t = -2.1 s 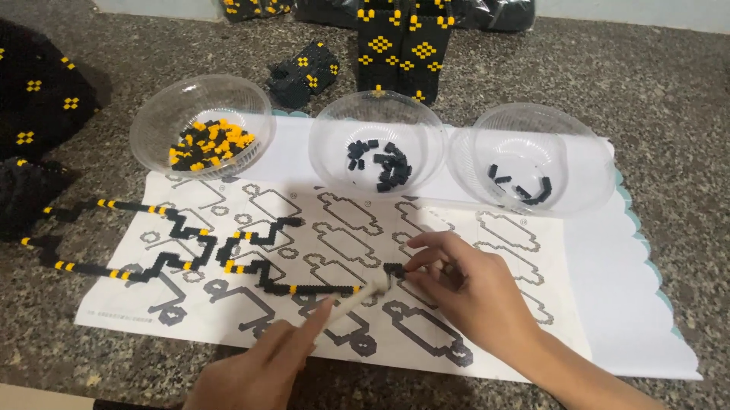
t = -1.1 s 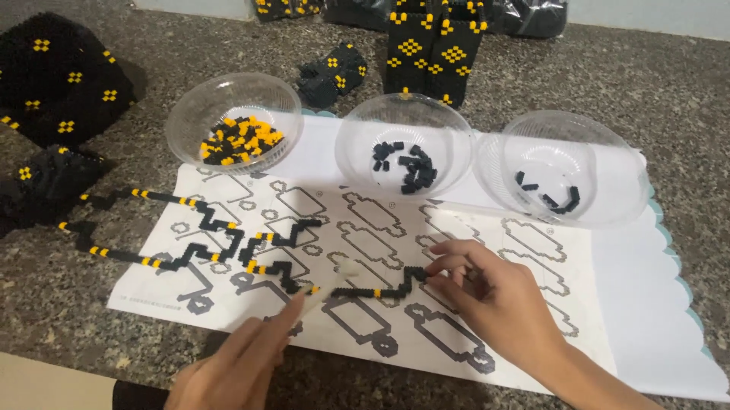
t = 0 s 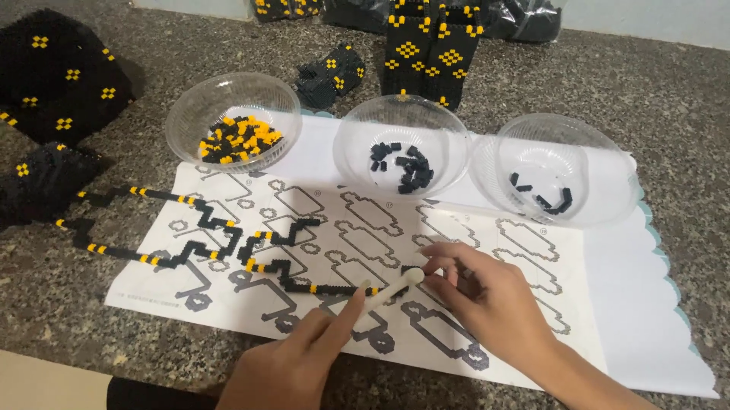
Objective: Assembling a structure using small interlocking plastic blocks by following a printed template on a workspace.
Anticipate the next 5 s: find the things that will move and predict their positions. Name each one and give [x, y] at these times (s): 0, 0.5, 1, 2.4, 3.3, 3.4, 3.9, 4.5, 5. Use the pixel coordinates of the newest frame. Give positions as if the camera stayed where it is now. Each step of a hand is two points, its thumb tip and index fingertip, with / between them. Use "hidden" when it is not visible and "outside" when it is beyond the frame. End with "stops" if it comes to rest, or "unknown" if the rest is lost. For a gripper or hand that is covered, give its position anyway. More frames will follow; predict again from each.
small white plastic mallet: [381, 296] [248, 297] [240, 294] hidden hidden hidden hidden hidden hidden
black and yellow zigzag block strip: [313, 289] [312, 289] [315, 287] [325, 274] [334, 269] stops
left hand: [324, 341]/[360, 296] [227, 387]/[244, 320] [212, 354]/[236, 314] [318, 227]/[327, 196] [309, 208]/[322, 189] [310, 208]/[322, 190] [307, 207]/[322, 186] [303, 215]/[326, 187] [303, 217]/[326, 188]
right hand: [429, 284]/[421, 263] [428, 286]/[418, 265] [432, 284]/[420, 259] [427, 281]/[421, 251] [441, 270]/[437, 240] [440, 270]/[437, 241] [442, 271]/[441, 237] stops

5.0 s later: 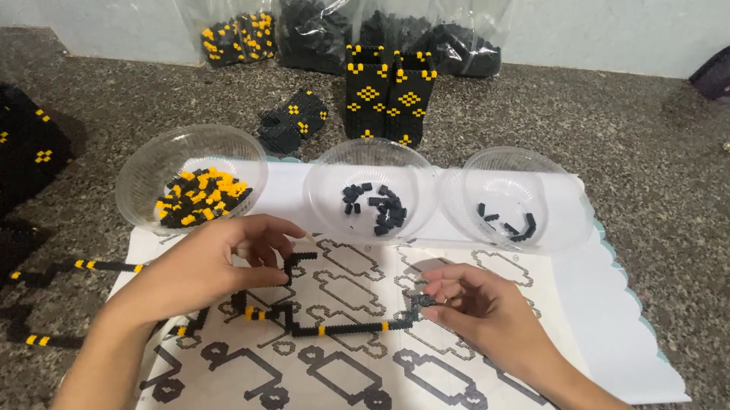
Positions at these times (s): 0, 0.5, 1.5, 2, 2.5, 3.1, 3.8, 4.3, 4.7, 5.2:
left hand: [284, 280]/[304, 245] [290, 267]/[302, 246] [291, 258]/[300, 246] stops

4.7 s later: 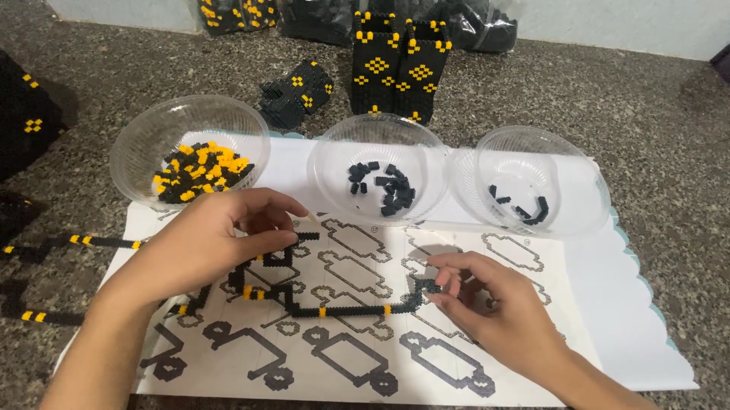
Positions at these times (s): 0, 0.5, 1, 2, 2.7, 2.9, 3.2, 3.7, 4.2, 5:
black and yellow zigzag block strip: [322, 311] [322, 311] [318, 317] [317, 317] [318, 317] [318, 317] [318, 318] [319, 318] [318, 318] [253, 297]
left hand: [295, 237]/[304, 225] [295, 238]/[305, 224] [294, 245]/[306, 229] [210, 154]/[219, 138] [196, 154]/[209, 131] [183, 140]/[210, 127] [175, 151]/[215, 141] [185, 152]/[226, 141] [198, 152]/[224, 145] [405, 258]/[416, 257]

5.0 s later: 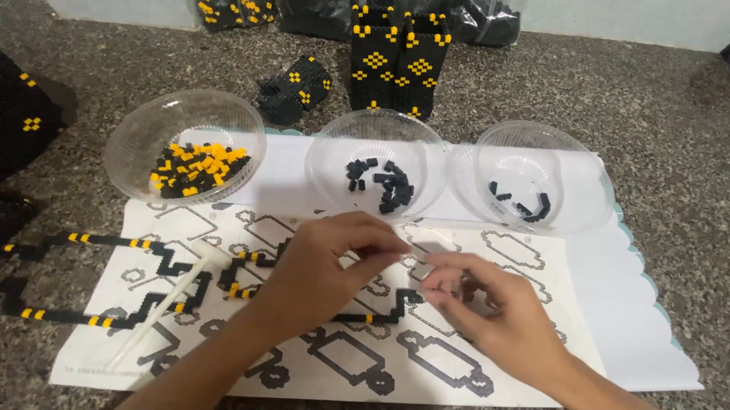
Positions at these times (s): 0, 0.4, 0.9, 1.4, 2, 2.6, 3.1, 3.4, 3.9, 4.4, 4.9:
black and yellow zigzag block strip: [245, 294] [268, 293] [268, 293] [273, 299] stops
tiny yellow block: hidden [425, 273] [441, 277] [429, 293] [427, 293] [426, 292] [427, 294] [427, 294] [427, 295] [431, 290] [425, 295]
left hand: [399, 255]/[410, 253] [423, 278]/[432, 262] [410, 289]/[416, 265] [410, 301]/[419, 279] stops
right hand: [430, 298]/[422, 264] [439, 280]/[433, 246] [440, 287]/[432, 269] [446, 301]/[431, 267] [448, 303]/[427, 268] [446, 298]/[429, 256] [442, 299]/[428, 260] [441, 299]/[425, 260] [441, 299]/[425, 264] [441, 297]/[432, 255] [436, 300]/[428, 254]

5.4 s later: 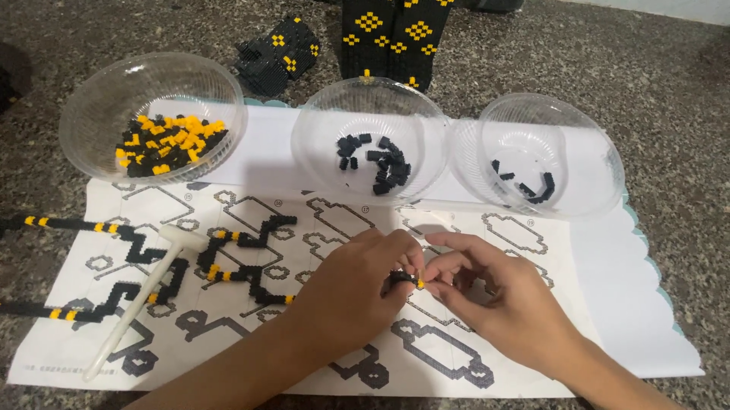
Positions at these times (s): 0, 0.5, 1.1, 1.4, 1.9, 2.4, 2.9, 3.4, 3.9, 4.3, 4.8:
black and yellow zigzag block strip: [258, 292] [259, 292] [259, 292] [259, 292] [258, 293] [258, 293] [255, 292] [253, 290] [241, 288] [243, 282] [255, 280]
tiny yellow block: [420, 284] [421, 283] [421, 284] [421, 283] [419, 284] [421, 283] [423, 282] [414, 290] [404, 299] [404, 288] [424, 279]
left hand: [403, 284]/[414, 271] [403, 285]/[413, 270] [405, 285]/[413, 271] [402, 283]/[413, 274] [400, 284]/[412, 273] [401, 284]/[413, 274] [397, 287]/[418, 270] [404, 285]/[413, 265] [397, 287]/[400, 266] [398, 269]/[400, 266] [410, 269]/[414, 258]
right hand: [433, 291]/[422, 243] [434, 292]/[423, 244] [432, 291]/[423, 241] [431, 289]/[426, 238] [431, 291]/[424, 241] [431, 289]/[427, 241] [434, 289]/[430, 242] [433, 291]/[428, 241] [408, 309]/[410, 268] [410, 296]/[405, 252] [437, 286]/[427, 247]

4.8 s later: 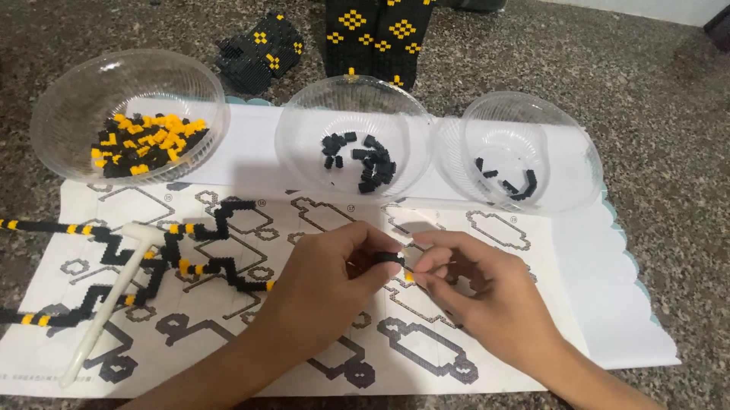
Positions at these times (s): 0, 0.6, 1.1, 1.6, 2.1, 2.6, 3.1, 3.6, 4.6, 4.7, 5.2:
left hand: [394, 267]/[398, 256] [392, 267]/[396, 256] [399, 272]/[402, 262] [405, 274]/[411, 263] [405, 275]/[411, 264] [404, 277]/[410, 265] [403, 276]/[410, 263] [400, 272]/[408, 262] [403, 284]/[407, 256] [402, 287]/[407, 258] [400, 277]/[402, 249]
right hand: [421, 283]/[411, 245] [421, 286]/[414, 242] [423, 285]/[414, 233] [420, 282]/[419, 236] [419, 281]/[418, 236] [417, 284]/[416, 237] [419, 285]/[417, 237] [420, 284]/[417, 233] [418, 289]/[419, 268] stops

